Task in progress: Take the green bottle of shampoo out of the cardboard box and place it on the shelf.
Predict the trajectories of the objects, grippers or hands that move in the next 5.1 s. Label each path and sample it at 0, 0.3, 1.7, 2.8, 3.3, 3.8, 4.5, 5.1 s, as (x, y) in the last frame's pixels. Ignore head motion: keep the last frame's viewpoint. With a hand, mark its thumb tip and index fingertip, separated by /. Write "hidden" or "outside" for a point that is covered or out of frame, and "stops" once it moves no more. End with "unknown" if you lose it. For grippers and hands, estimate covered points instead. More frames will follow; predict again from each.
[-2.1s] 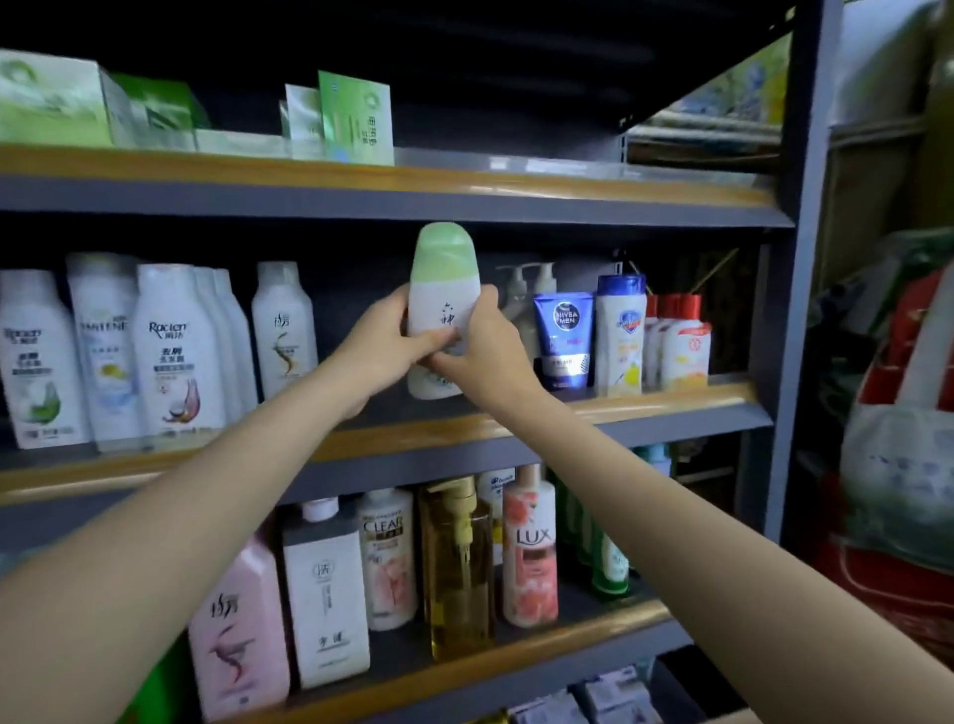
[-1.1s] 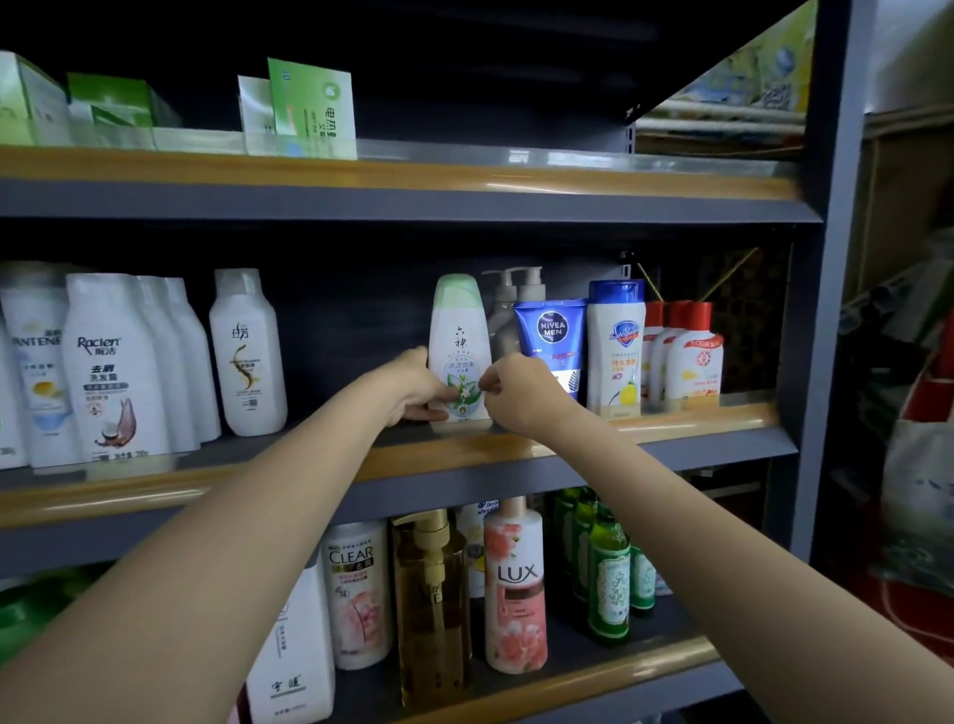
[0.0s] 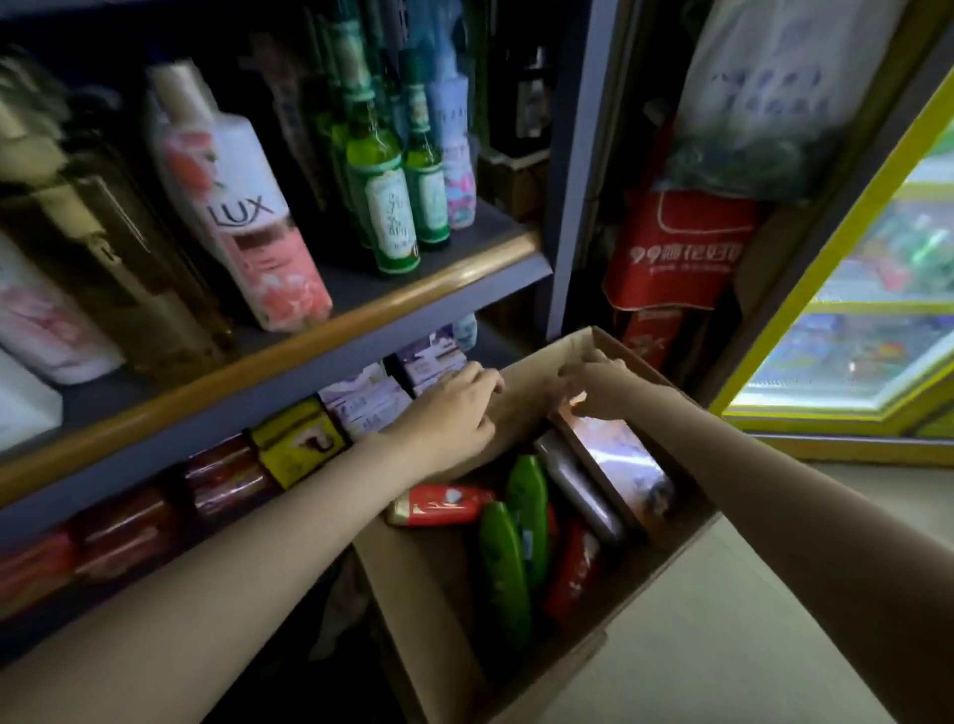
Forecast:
orange product box: (614, 463) (601, 487) hidden hidden outside outside hidden hidden
lime green shampoo bottle: (505, 573) (505, 573) (505, 573) (505, 573) (505, 573) (505, 573) (505, 573) (491, 601)
left hand: (489, 408)/(505, 379) (472, 433)/(485, 406) outside outside outside outside (430, 396)/(442, 346) (405, 458)/(417, 440)
right hand: (568, 409)/(553, 383) (540, 444)/(542, 398) unknown

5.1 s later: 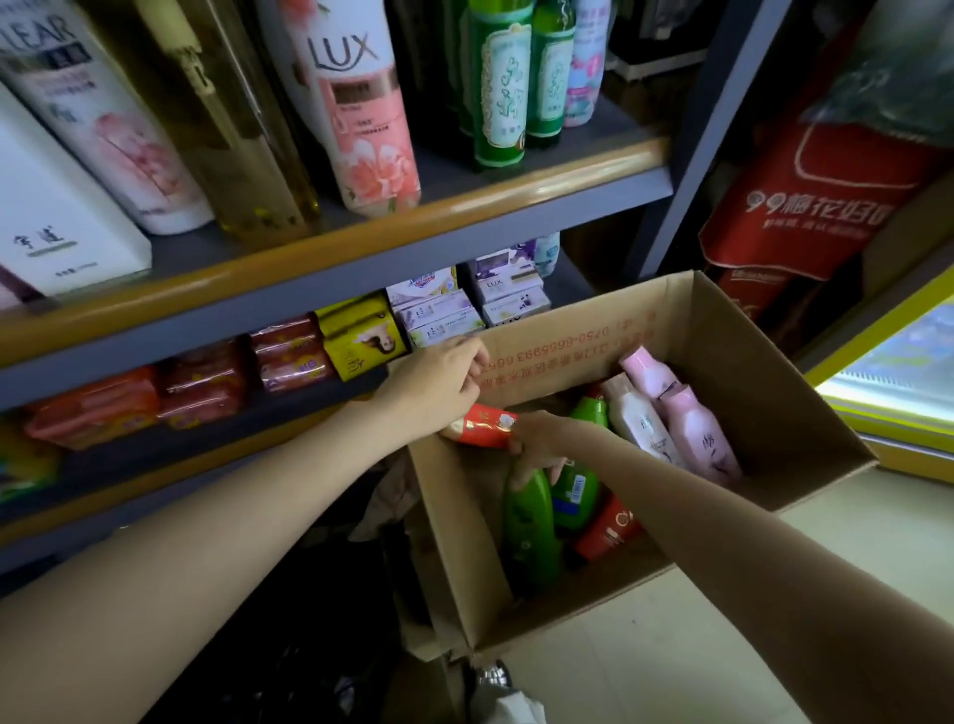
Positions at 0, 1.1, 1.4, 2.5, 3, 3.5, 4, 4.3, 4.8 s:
lime green shampoo bottle: (581, 466) (581, 466) (581, 466) (581, 466) (582, 458) (561, 453) hidden hidden hidden

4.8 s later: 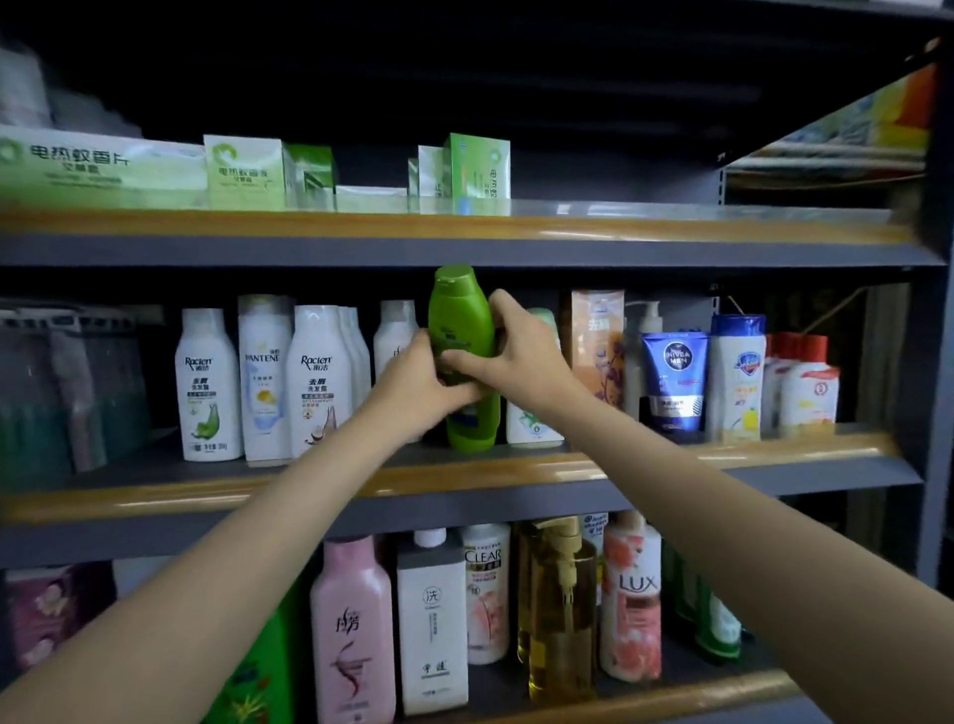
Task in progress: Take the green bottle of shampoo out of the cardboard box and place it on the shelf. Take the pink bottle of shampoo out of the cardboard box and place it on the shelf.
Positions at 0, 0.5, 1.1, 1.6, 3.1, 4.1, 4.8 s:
lime green shampoo bottle: (465, 360) (474, 365) (476, 380) (477, 381) hidden (470, 376) (470, 376)
beige shampoo bottle: hidden hidden hidden hidden outside (447, 590) (392, 381)
left hand: (486, 381)/(463, 344) (487, 389)/(479, 357) (465, 423)/(455, 404) (475, 427)/(453, 396) outside (468, 522)/(461, 509) (279, 436)/(274, 420)
right hand: (445, 355)/(479, 333) (455, 370)/(463, 327) (474, 402)/(488, 385) (484, 422)/(499, 398) outside (461, 503)/(475, 458) (399, 426)/(414, 374)

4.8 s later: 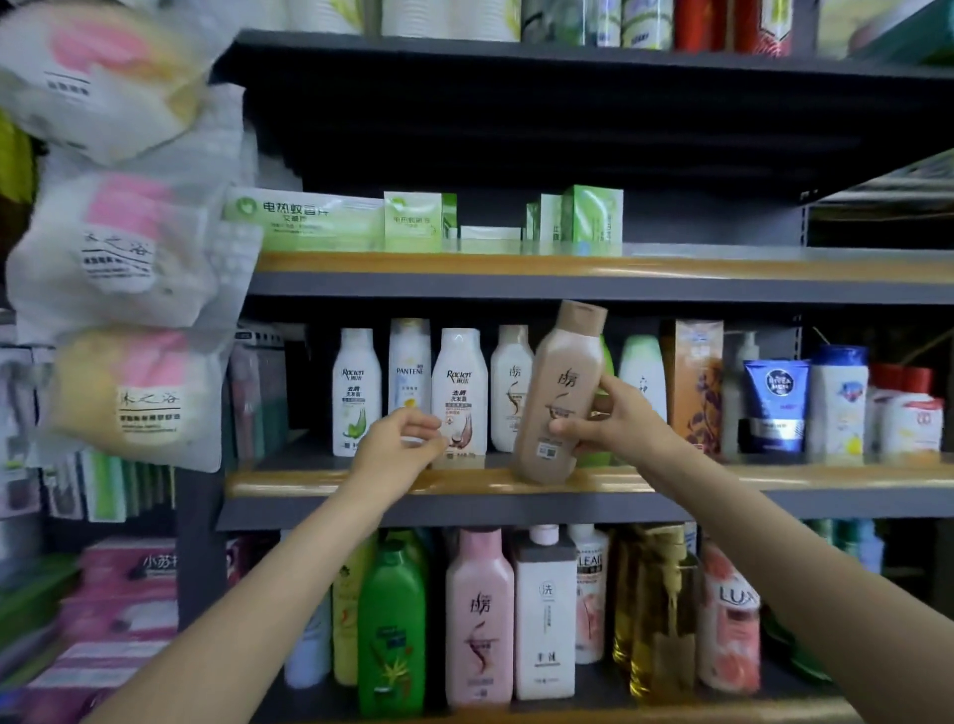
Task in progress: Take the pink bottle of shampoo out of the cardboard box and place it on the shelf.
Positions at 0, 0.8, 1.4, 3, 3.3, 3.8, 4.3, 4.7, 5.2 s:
beige shampoo bottle: (559, 393) (511, 392) (513, 388) (521, 386) stops
pink shampoo bottle: outside outside outside outside outside outside outside outside (680, 618)
left hand: (446, 435)/(445, 421) (487, 422)/(486, 398) (509, 438)/(515, 425) (522, 421)/(522, 411) (701, 521)/(699, 481) outside outside outside (666, 550)/(661, 550)
right hand: (548, 430)/(556, 388) (508, 433)/(520, 393) (522, 423)/(532, 394) (555, 423)/(553, 408) (722, 501)/(707, 491) outside outside outside (650, 479)/(642, 508)

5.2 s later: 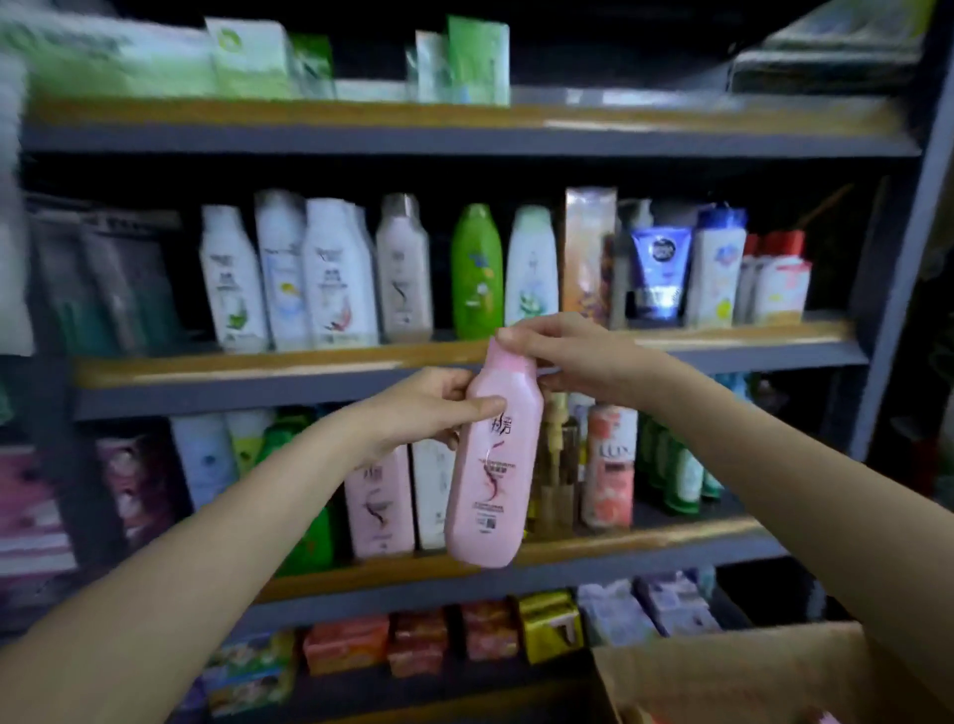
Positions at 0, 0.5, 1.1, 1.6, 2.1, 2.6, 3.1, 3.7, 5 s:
pink shampoo bottle: (495, 452) (431, 358) (384, 247) (388, 262) (395, 260) (401, 264) (402, 262) hidden (404, 264)
pink shampoo bottle: (836, 722) (836, 722) (836, 722) (836, 722) (836, 722) (836, 722) (836, 722) (836, 722) (618, 447)
left hand: (506, 400)/(510, 404) (437, 315)/(442, 317) (356, 267)/(359, 256) (389, 296)/(379, 288) (392, 312)/(375, 299) (389, 309)/(377, 302) (391, 307)/(375, 296) (672, 516)/(688, 491) (645, 450)/(618, 412)
right hand: (494, 336)/(490, 365) (426, 360)/(425, 327) (376, 266)/(398, 232) (380, 286)/(414, 244) (393, 310)/(424, 273) (407, 296)/(431, 275) (420, 303)/(432, 282) (734, 510)/(727, 506) (620, 398)/(631, 402)

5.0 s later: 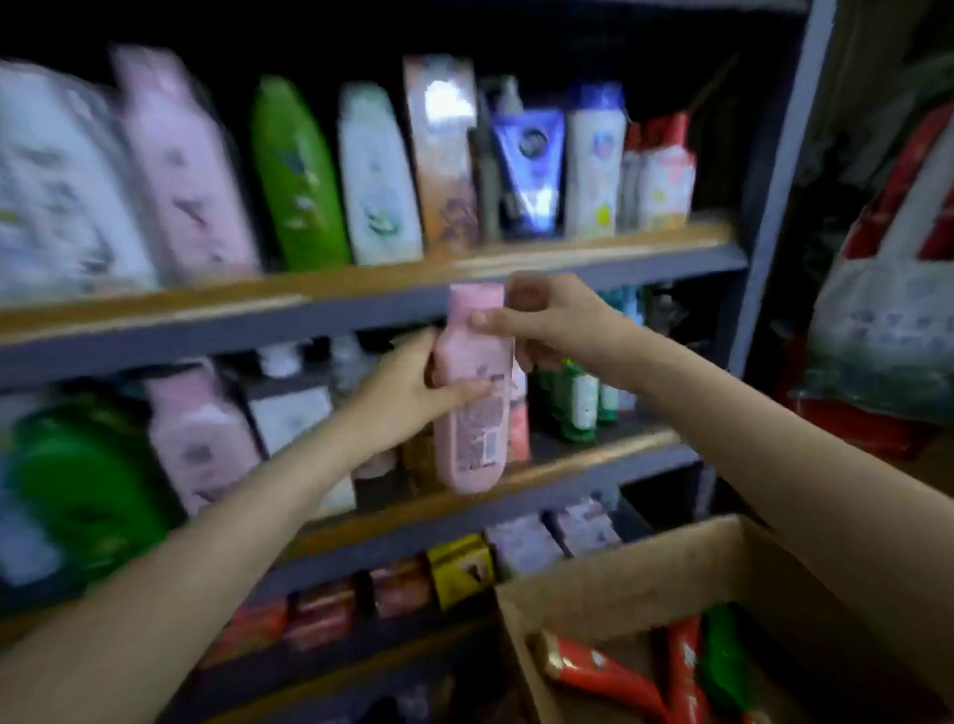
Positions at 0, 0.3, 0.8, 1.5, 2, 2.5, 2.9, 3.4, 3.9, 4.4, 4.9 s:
pink shampoo bottle: (474, 388) (187, 37) (224, 129) (142, 39) (166, 65) (112, 142) (122, 149) (94, 138) hidden hidden hidden
dark green bottle: (724, 657) (724, 657) (724, 657) (724, 657) (724, 657) (724, 657) (724, 657) (724, 657) (724, 657) (710, 634) (615, 549)
left hand: (504, 388)/(479, 344) (278, 84)/(249, 40) (263, 162)/(248, 133) (278, 128)/(253, 86) (198, 131)/(186, 63) (134, 181)/(108, 135) (153, 224)/(136, 194) (311, 306)/(327, 252) (620, 582)/(635, 554) (612, 616)/(620, 599) (599, 527)/(604, 539)
right hand: (470, 329)/(484, 332) (277, 182)/(286, 134) (285, 217)/(293, 179) (252, 171)/(253, 52) (203, 158)/(240, 104) (147, 209)/(195, 172) (162, 236)/(203, 209) (357, 288)/(349, 280) (683, 602)/(678, 601) (669, 631)/(696, 645) (612, 550)/(620, 570)

